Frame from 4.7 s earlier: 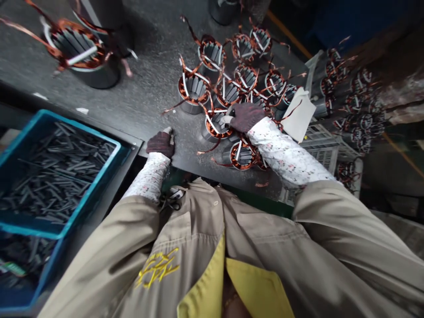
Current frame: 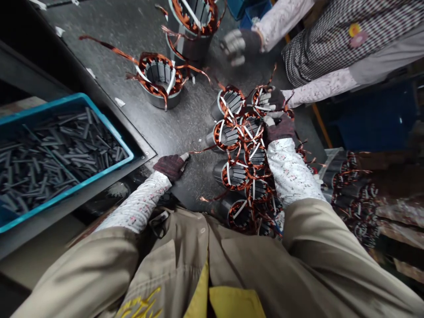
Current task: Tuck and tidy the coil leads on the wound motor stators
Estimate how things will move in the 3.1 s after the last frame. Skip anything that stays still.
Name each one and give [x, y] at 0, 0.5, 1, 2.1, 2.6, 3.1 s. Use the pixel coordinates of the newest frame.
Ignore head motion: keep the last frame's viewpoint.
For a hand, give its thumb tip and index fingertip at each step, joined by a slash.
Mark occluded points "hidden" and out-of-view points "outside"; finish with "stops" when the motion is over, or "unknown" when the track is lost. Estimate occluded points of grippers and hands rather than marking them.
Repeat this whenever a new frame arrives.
right hand: [268, 118]/[266, 116] [256, 127]/[257, 122] [262, 123]/[263, 122] [240, 133]/[240, 128] [249, 107]/[250, 97] [239, 109]/[241, 99]

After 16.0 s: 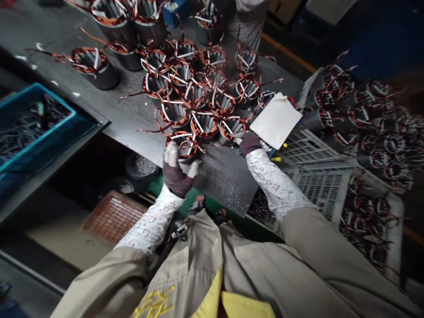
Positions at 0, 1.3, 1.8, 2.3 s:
copper-wound motor stator: [232, 131] [232, 157] [234, 168] [236, 179]
left hand: [194, 162]/[181, 144] [230, 174]/[231, 169] unknown

